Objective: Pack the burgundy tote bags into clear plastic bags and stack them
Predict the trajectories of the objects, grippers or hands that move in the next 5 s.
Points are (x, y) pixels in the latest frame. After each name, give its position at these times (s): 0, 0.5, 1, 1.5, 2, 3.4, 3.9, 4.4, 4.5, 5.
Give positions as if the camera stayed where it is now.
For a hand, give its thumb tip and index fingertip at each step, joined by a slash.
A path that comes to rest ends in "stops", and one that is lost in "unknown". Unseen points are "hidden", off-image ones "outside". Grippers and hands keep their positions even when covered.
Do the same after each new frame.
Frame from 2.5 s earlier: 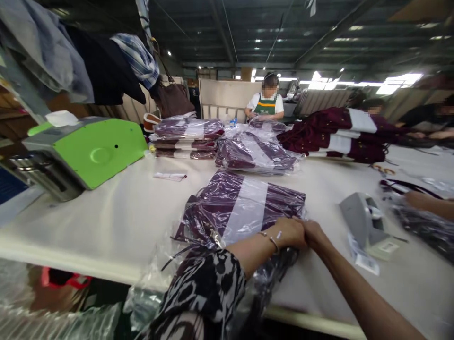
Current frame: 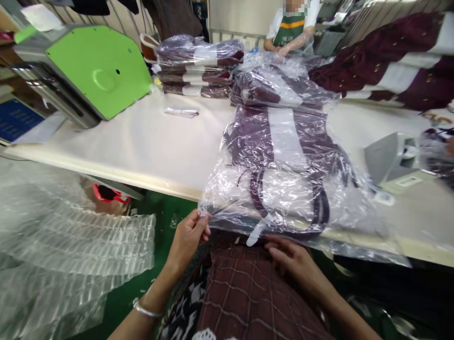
left hand: (210, 214)/(212, 220) (259, 230)/(269, 223) (268, 211)/(270, 209) (264, 222)/(276, 211) (274, 225)/(288, 217) (241, 207)/(232, 186) (202, 245)/(199, 226) (206, 218)/(209, 216) (200, 227)/(203, 227) (203, 220)/(205, 226)
right hand: (263, 250)/(259, 241) (271, 240)/(274, 253) (290, 244)/(297, 260) (298, 261)/(304, 283) unknown

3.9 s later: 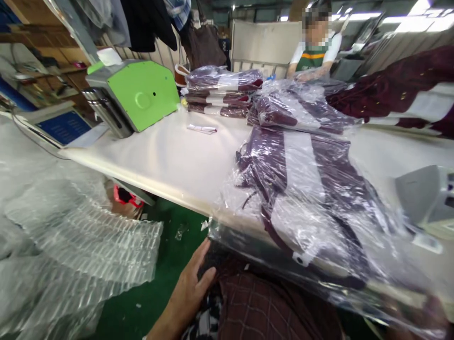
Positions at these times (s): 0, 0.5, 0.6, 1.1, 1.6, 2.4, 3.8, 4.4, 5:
burgundy tote bags in clear plastic bag: (305, 194) (300, 189) (301, 193) (298, 190) (308, 182) (302, 172) (301, 178) stops
left hand: (209, 264)/(208, 243) (216, 235)/(218, 233) (209, 244)/(212, 244) (213, 237)/(214, 244) (227, 218)/(227, 232) (288, 191)/(297, 181) (282, 188)/(293, 178) (284, 188)/(293, 178) (286, 193)/(293, 179)

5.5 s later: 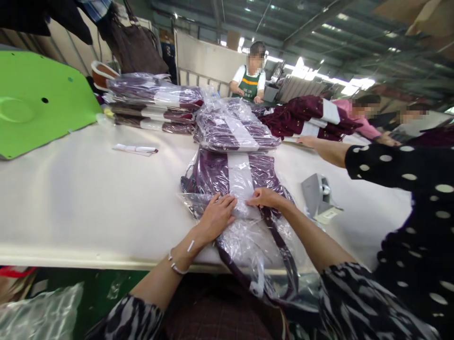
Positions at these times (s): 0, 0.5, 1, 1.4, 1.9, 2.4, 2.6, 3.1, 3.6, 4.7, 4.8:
burgundy tote bags in clear plastic bag: (240, 200) (240, 199) (238, 200) (213, 209) (212, 219) (205, 233) (202, 239) (201, 249) (182, 276) (195, 253) (196, 252)
left hand: (234, 215)/(238, 202) (200, 190)/(187, 174) (196, 178)/(191, 176) (174, 181)/(178, 168) (169, 305)/(181, 281) (151, 339)/(158, 292) (173, 297)/(176, 288) (143, 304)/(145, 312) outside outside outside
right hand: (243, 202)/(254, 203) (275, 191)/(288, 182) (269, 199)/(276, 201) (262, 244)/(258, 223) (222, 300)/(212, 295) outside outside outside outside outside outside

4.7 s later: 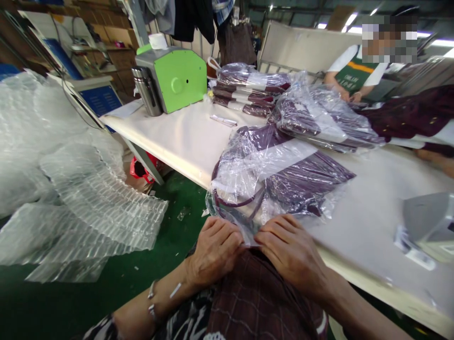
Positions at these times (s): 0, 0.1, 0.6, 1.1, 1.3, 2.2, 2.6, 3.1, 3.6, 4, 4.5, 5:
burgundy tote bags in clear plastic bag: (275, 175) (276, 175) (275, 174) (276, 172) (276, 173) (277, 169) (276, 162) (274, 167) stops
left hand: (247, 241)/(243, 244) (239, 237)/(236, 248) (231, 241)/(238, 246) (220, 235)/(227, 240) (241, 275)/(236, 234) (241, 234)/(245, 234) (237, 208)/(236, 211) (233, 189)/(229, 193) (256, 163)/(257, 160) (260, 163)/(260, 164) stops
right hand: (257, 238)/(256, 246) (257, 237)/(261, 248) (259, 238)/(265, 252) (259, 238)/(259, 248) (259, 238)/(257, 248) (262, 240)/(252, 238) (271, 190)/(266, 191) (261, 169)/(262, 175) (261, 170)/(265, 174) stops

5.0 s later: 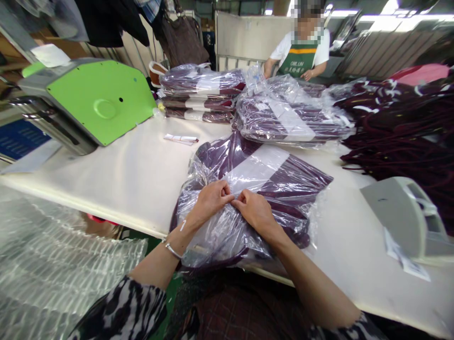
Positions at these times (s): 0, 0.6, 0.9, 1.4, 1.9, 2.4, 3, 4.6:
burgundy tote bags in clear plastic bag: (247, 194) (235, 192) (234, 190) (237, 187) (244, 198) (242, 195) (241, 194) (249, 195)
right hand: (234, 201)/(240, 204) (322, 255)/(317, 242) outside outside unknown

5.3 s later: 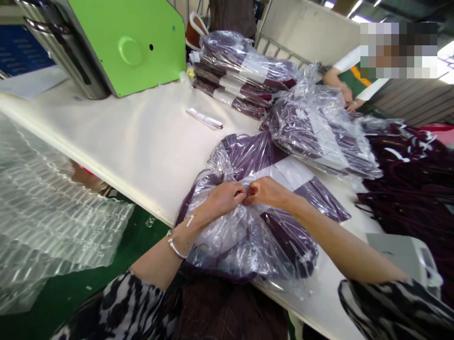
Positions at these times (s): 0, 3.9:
burgundy tote bags in clear plastic bag: (257, 203) (318, 138)
left hand: (241, 194)/(243, 201) (298, 133)/(289, 130)
right hand: (246, 202)/(250, 199) (357, 155)/(363, 157)

